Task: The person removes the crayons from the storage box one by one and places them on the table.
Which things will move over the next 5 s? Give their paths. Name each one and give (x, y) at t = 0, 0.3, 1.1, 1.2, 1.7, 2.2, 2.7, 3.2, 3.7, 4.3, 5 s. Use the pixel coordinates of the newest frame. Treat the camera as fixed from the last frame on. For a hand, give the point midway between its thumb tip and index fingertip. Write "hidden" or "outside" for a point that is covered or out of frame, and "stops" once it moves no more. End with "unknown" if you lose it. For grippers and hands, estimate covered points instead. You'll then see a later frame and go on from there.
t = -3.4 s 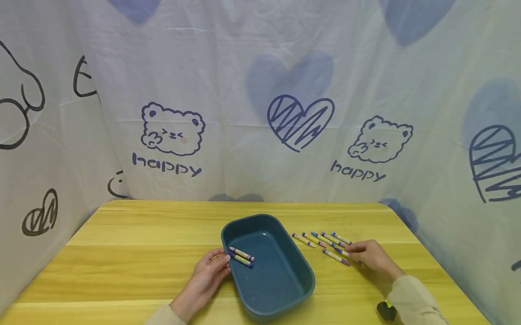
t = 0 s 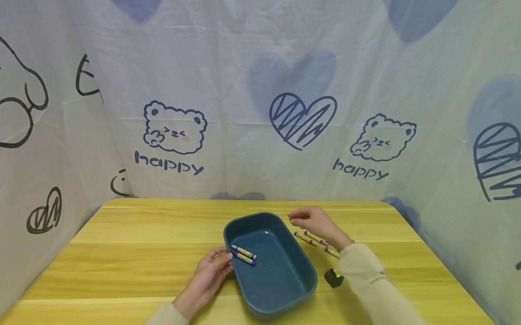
light pink crayon: (243, 252) (243, 252) (243, 252) (243, 252) (243, 252) (243, 252) (244, 251) (248, 242) (248, 231) (258, 213) (286, 209)
right hand: (287, 216) (275, 217) (249, 229) (247, 231) (246, 238) (243, 245) (243, 245) (246, 237) (246, 227) (255, 210) (283, 205)

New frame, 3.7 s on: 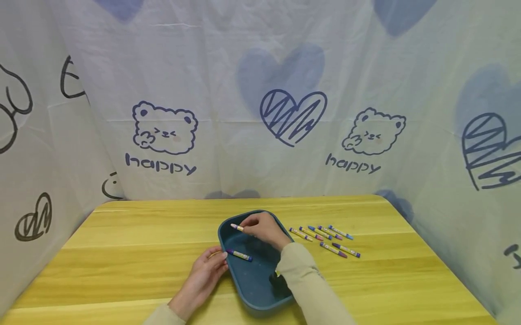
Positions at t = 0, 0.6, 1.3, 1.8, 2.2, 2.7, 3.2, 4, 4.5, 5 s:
light pink crayon: (243, 229) (251, 211) (280, 205) (302, 214) (322, 224) (337, 235) (348, 242) (358, 250) stops
right hand: (240, 226) (249, 208) (277, 202) (297, 210) (315, 220) (330, 231) (342, 238) (349, 243) stops

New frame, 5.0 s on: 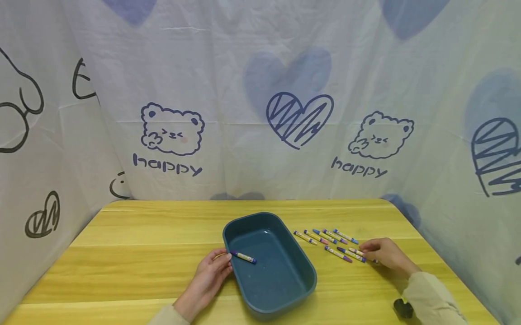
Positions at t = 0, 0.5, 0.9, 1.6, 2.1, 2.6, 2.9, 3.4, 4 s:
right hand: (354, 247) (356, 242) (347, 231) (310, 219) (284, 215) (262, 219) (253, 225) (246, 237) (243, 249)

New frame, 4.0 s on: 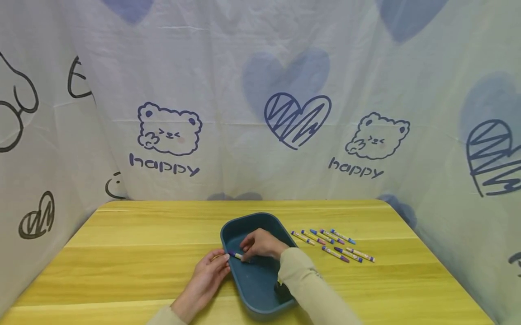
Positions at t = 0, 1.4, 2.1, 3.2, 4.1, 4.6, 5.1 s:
purple crayon: (241, 257) (245, 246) (253, 225) (297, 214) (333, 229) (349, 238) (362, 246)
right hand: (241, 249) (242, 242) (252, 221) (294, 211) (328, 225) (344, 234) (357, 242)

